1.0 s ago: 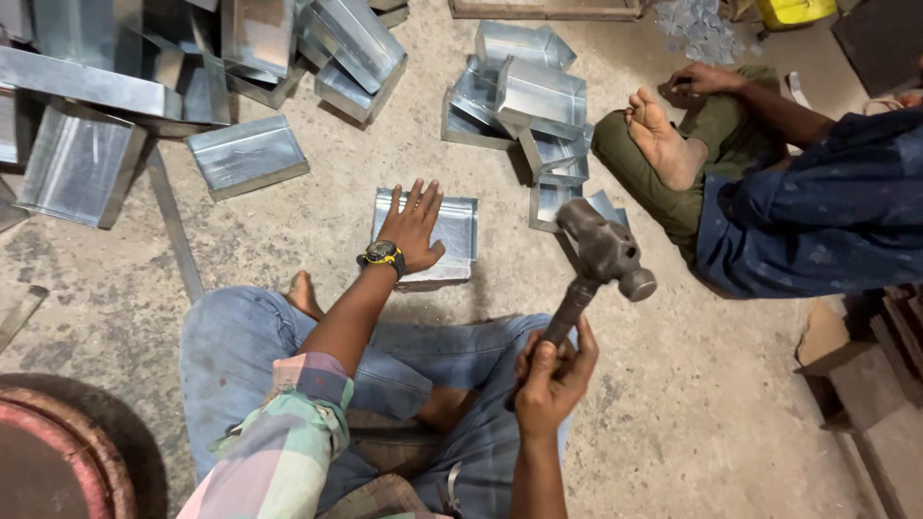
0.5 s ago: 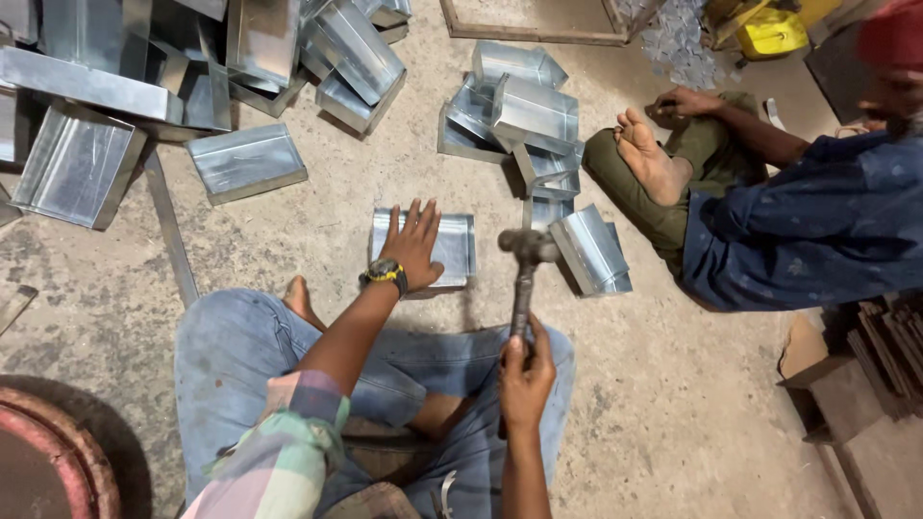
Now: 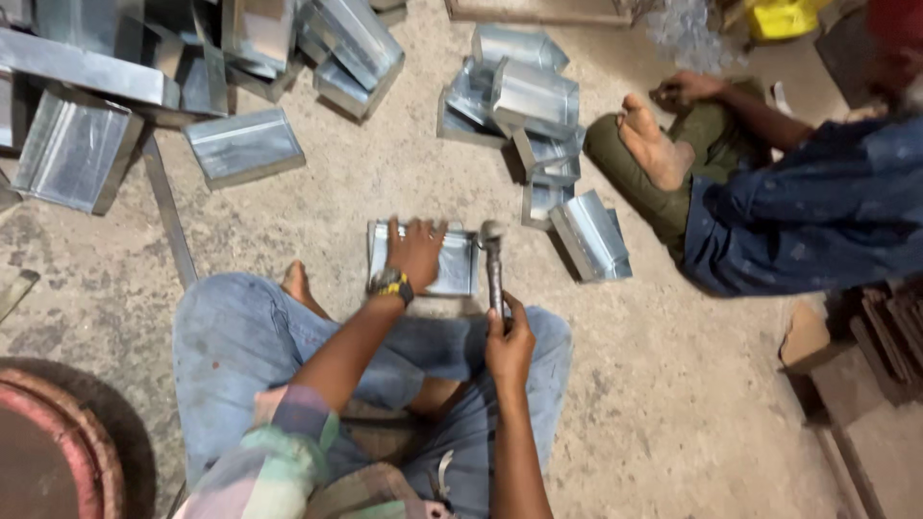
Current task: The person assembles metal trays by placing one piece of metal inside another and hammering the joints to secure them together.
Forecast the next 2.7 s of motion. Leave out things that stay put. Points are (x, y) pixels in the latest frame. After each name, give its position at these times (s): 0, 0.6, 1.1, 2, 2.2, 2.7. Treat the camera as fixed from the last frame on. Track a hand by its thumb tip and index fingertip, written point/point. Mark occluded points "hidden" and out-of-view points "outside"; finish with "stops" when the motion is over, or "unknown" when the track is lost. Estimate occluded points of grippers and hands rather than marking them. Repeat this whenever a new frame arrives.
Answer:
ball-peen hammer: (495, 268) (649, 281) (523, 289) (563, 281) (552, 290) (422, 269)
left hand: (431, 269)/(437, 227) (424, 269)/(426, 237) (419, 258)/(422, 238) (377, 259)/(351, 223) (376, 264)/(362, 241) (389, 267)/(370, 239)
right hand: (491, 315)/(502, 298) (584, 330)/(602, 305) (527, 334)/(525, 320) (533, 331)/(543, 308) (498, 318)/(508, 295) (419, 311)/(428, 304)

